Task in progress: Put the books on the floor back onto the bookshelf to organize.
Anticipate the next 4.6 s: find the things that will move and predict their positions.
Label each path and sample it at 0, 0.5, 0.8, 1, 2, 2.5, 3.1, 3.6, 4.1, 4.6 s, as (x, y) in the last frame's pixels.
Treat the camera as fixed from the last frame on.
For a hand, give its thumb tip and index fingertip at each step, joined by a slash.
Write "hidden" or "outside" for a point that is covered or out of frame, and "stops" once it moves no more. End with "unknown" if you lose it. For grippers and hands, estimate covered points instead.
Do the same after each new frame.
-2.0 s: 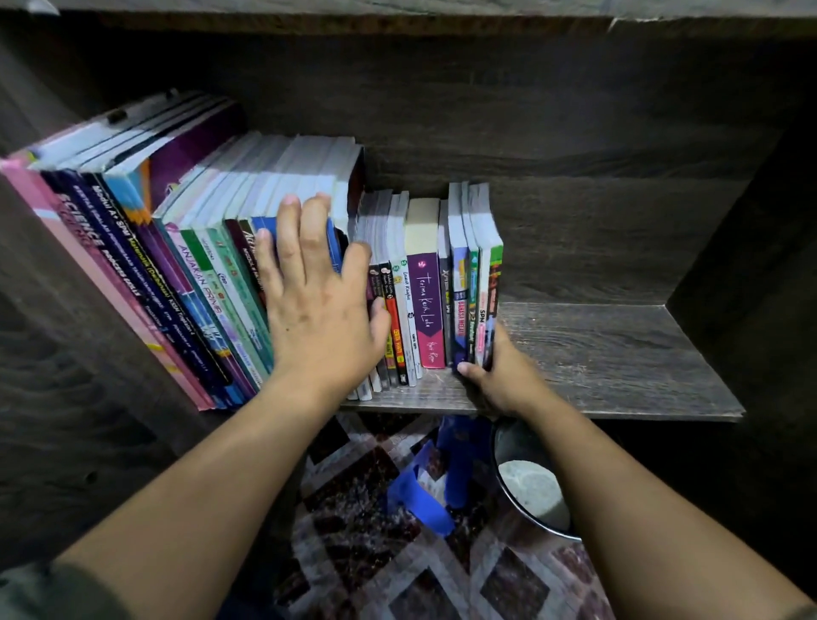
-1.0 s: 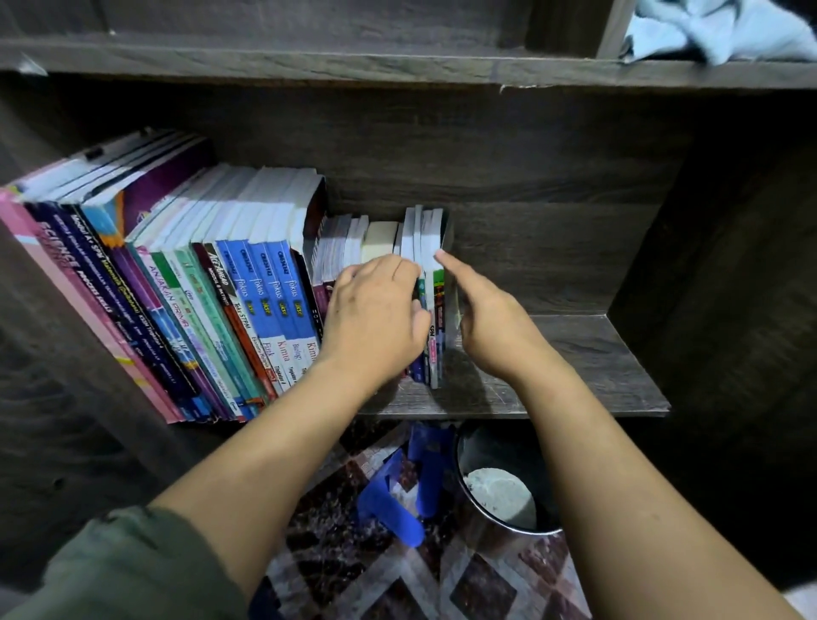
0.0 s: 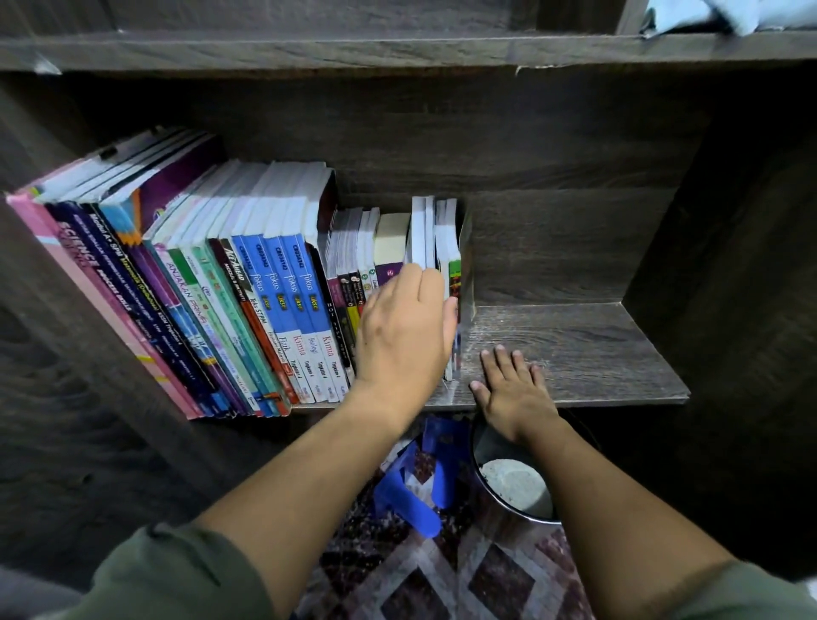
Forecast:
blue comic book: (417, 236) (412, 249) (402, 257) (377, 276) (276, 324) (295, 325) (320, 274) (334, 247) stops
thin dark green comic book: (430, 236) (430, 228) (430, 293) (404, 330) (297, 407) (329, 394) (340, 263) (347, 235) stops
pair of thin books, green and white: (452, 275) (452, 275) (452, 275) (450, 298) (418, 231) (463, 232) (439, 225) (453, 289) (449, 282) (457, 226)
bunch of small paperbacks with thick purple book: (366, 262) (366, 262) (366, 262) (366, 262) (365, 294) (401, 291) (398, 299) stops
left hand: (443, 301)/(432, 298) (422, 330)/(422, 226) (405, 330)/(415, 222) (380, 346)/(393, 241) (302, 371)/(322, 294) (332, 367)/(352, 290) (381, 323)/(351, 248) (359, 335)/(333, 250) (436, 300)/(429, 241) (450, 250)/(450, 234)
right hand: (475, 378)/(487, 346) (475, 379)/(486, 347) (467, 342)/(472, 306) (444, 282)/(441, 214) (346, 306)/(342, 263) (386, 304)/(397, 251) (399, 310)/(417, 223) (439, 355)/(453, 289) (480, 351)/(473, 327) (490, 372)/(500, 343)

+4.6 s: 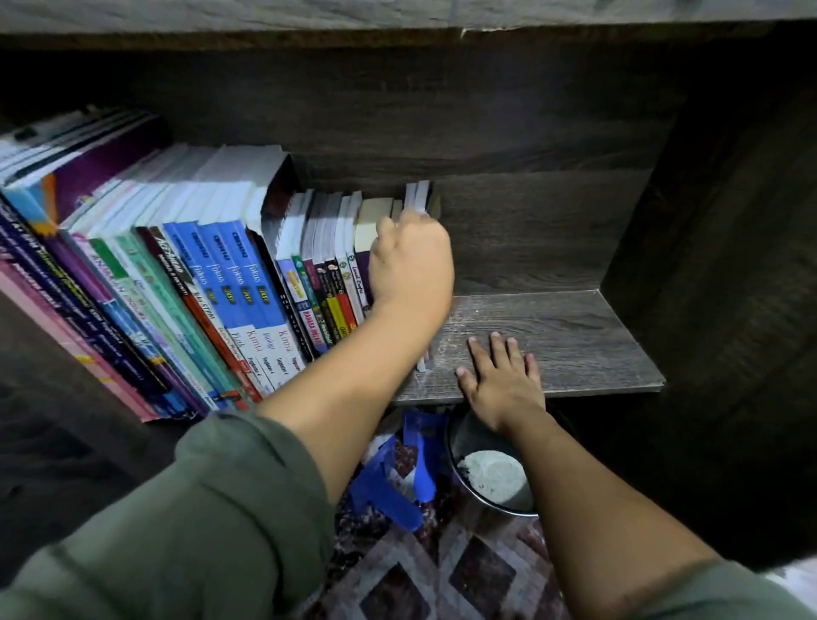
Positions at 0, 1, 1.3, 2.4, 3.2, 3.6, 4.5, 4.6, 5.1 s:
pair of thin books, green and white: (419, 211) (356, 324) (300, 345) (338, 307) (345, 263) (331, 288) stops
bunch of small paperbacks with thick purple book: (351, 268) (351, 268) (354, 264) (422, 274) (413, 281) (402, 280) (376, 277) stops
left hand: (411, 236)/(412, 220) (322, 356)/(320, 235) (273, 380)/(259, 266) (305, 304)/(295, 206) (348, 278)/(328, 208) (353, 315)/(316, 219) (306, 305)/(274, 243) (307, 305)/(278, 246) (310, 298)/(278, 250)
right hand: (462, 364)/(474, 333) (427, 263)/(415, 219) (321, 292)/(329, 232) (401, 279)/(414, 236) (390, 285)/(400, 237) (372, 325)/(443, 238) (340, 327)/(427, 238) (342, 325)/(428, 235) (347, 329)/(424, 233)

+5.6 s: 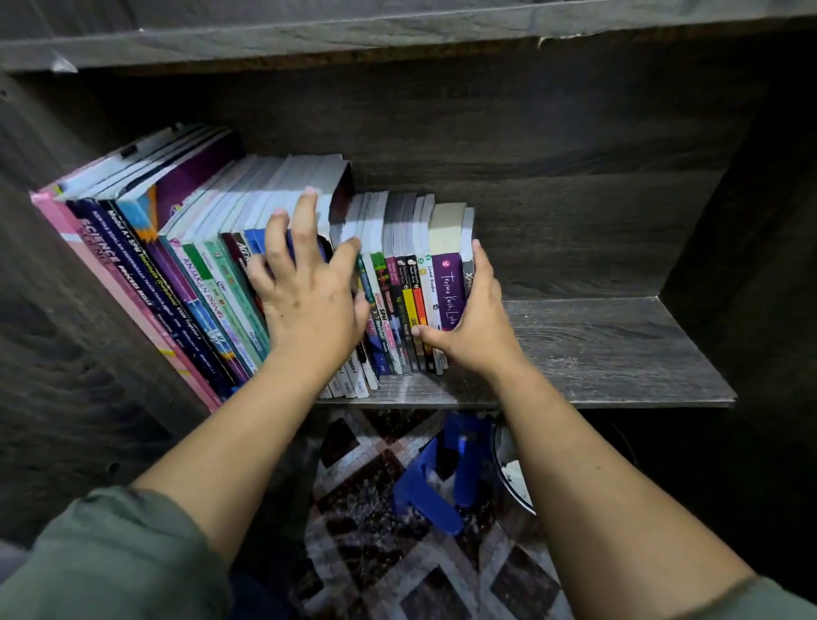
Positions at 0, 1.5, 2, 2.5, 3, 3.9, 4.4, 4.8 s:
blue comic book: (371, 330) (371, 330) (377, 256) (364, 259) (364, 303) (364, 303) (364, 303) (342, 257)
thin dark green comic book: (368, 281) (321, 426) (342, 387) (352, 282) stops
pair of thin books, green and white: (386, 294) (386, 294) (397, 262) (383, 268) (371, 291) stops
bunch of small paperbacks with thick purple book: (429, 281) (423, 268) (450, 279) (440, 276) (439, 288) (432, 278) (432, 278) (427, 272)
left hand: (353, 303)/(343, 254) (316, 357)/(322, 266) (328, 349)/(331, 243) (373, 334)/(344, 237) (339, 328)/(332, 249) (371, 302)/(347, 291) (361, 280)/(341, 273) (370, 322)/(342, 273)
right hand: (413, 329)/(478, 237) (355, 280)/(353, 243) (388, 285)/(407, 234) (384, 289)/(399, 234) (438, 343)/(479, 277) (418, 299)/(452, 213) (416, 308)/(434, 231) (410, 301)/(388, 236)

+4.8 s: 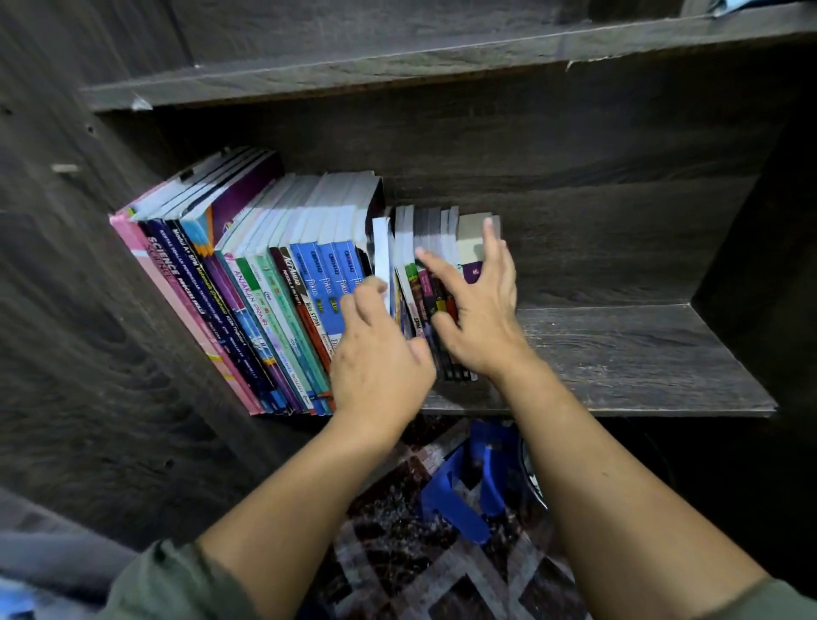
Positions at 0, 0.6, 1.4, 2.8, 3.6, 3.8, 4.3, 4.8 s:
blue comic book: (383, 268) (387, 430) (430, 282) (414, 300) stops
bunch of small paperbacks with thick purple book: (457, 281) (474, 282) (495, 287) (461, 292) stops
left hand: (405, 330)/(378, 283) (382, 353)/(399, 278) (413, 266)/(408, 196) (410, 283)/(336, 229) (398, 300)/(338, 231) (401, 304)/(338, 232) (407, 301)/(338, 229) (360, 307)/(278, 255)
right hand: (440, 310)/(420, 248) (448, 300)/(453, 253) (473, 300)/(486, 247) (419, 350)/(503, 279) (442, 351)/(495, 279) (453, 335)/(501, 279) (467, 333)/(500, 281) (473, 319)/(496, 262)

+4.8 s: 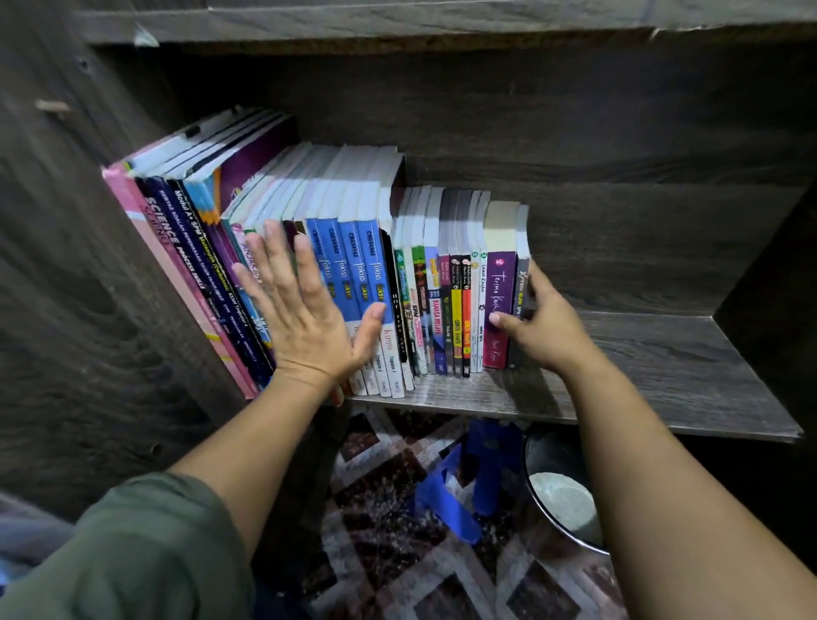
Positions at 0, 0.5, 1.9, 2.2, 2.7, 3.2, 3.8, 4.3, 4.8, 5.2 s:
blue comic book: (434, 294) (434, 294) (434, 294) (434, 294) (434, 294) (434, 294) (434, 294) (434, 294) (434, 294) (438, 219)
thin dark green comic book: (405, 294) (405, 294) (405, 294) (405, 294) (405, 294) (405, 294) (405, 294) (405, 294) (405, 294) (409, 264)
pair of thin books, green and white: (420, 294) (420, 294) (420, 294) (420, 294) (420, 294) (420, 294) (420, 294) (420, 294) (420, 294) (426, 222)
bunch of small paperbacks with thick purple book: (481, 284) (481, 284) (479, 278) (501, 279) (584, 298) (732, 309) (723, 309) (759, 323) stops
left hand: (378, 294)/(294, 230) (391, 299)/(316, 229) (395, 268)/(383, 203) (393, 268)/(383, 202) (503, 352)/(507, 292) (557, 375)/(533, 341) (546, 327)/(546, 289) (327, 182)/(308, 180) (308, 195)/(312, 194) (307, 195)/(313, 191)
right hand: (491, 316)/(520, 257) (504, 333)/(521, 254) (436, 291)/(473, 230) (466, 286)/(540, 219) (573, 295)/(637, 253) (745, 301)/outside (736, 264)/outside (427, 251)/(438, 219) (379, 275)/(404, 232) (373, 291)/(409, 231)

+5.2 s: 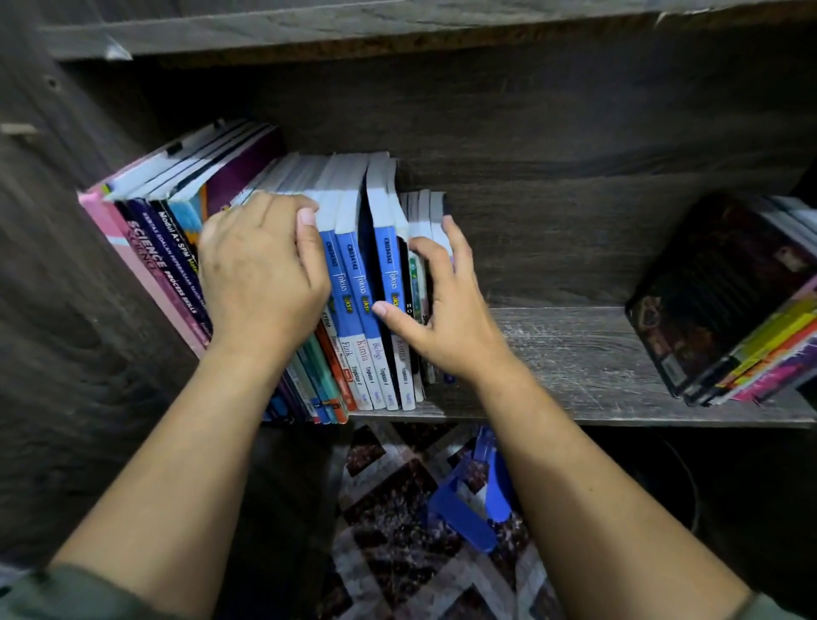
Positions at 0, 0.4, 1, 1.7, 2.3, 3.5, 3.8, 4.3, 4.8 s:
blue comic book: (438, 224) hidden hidden hidden (735, 354) stops
pair of thin books, green and white: (425, 228) (477, 255) hidden hidden (777, 320) stops
blue and white Fokus textbook: (391, 281) (424, 273) (640, 268) (707, 274) (756, 272) stops
bunch of blue textbooks with Ace Ahead book: (347, 288) (347, 288) (347, 288) (347, 288) (347, 288) (504, 273) (584, 276) (640, 279) (695, 270)
left hand: (301, 207)/(305, 203) (377, 255)/(340, 212) (527, 381)/(527, 318) (542, 401)/(525, 355) (286, 209)/(277, 188) (437, 344)/(426, 295) (480, 395)/(469, 354) (487, 399)/(472, 355) (398, 271)/(399, 243)
right hand: (375, 304)/(407, 239) (422, 290)/(488, 227) (635, 283)/(715, 238) (684, 278)/(750, 211) (397, 297)/(391, 236) (512, 264)/(582, 201) (605, 264)/(694, 206) (661, 272)/(743, 213) (535, 263)/(558, 207)

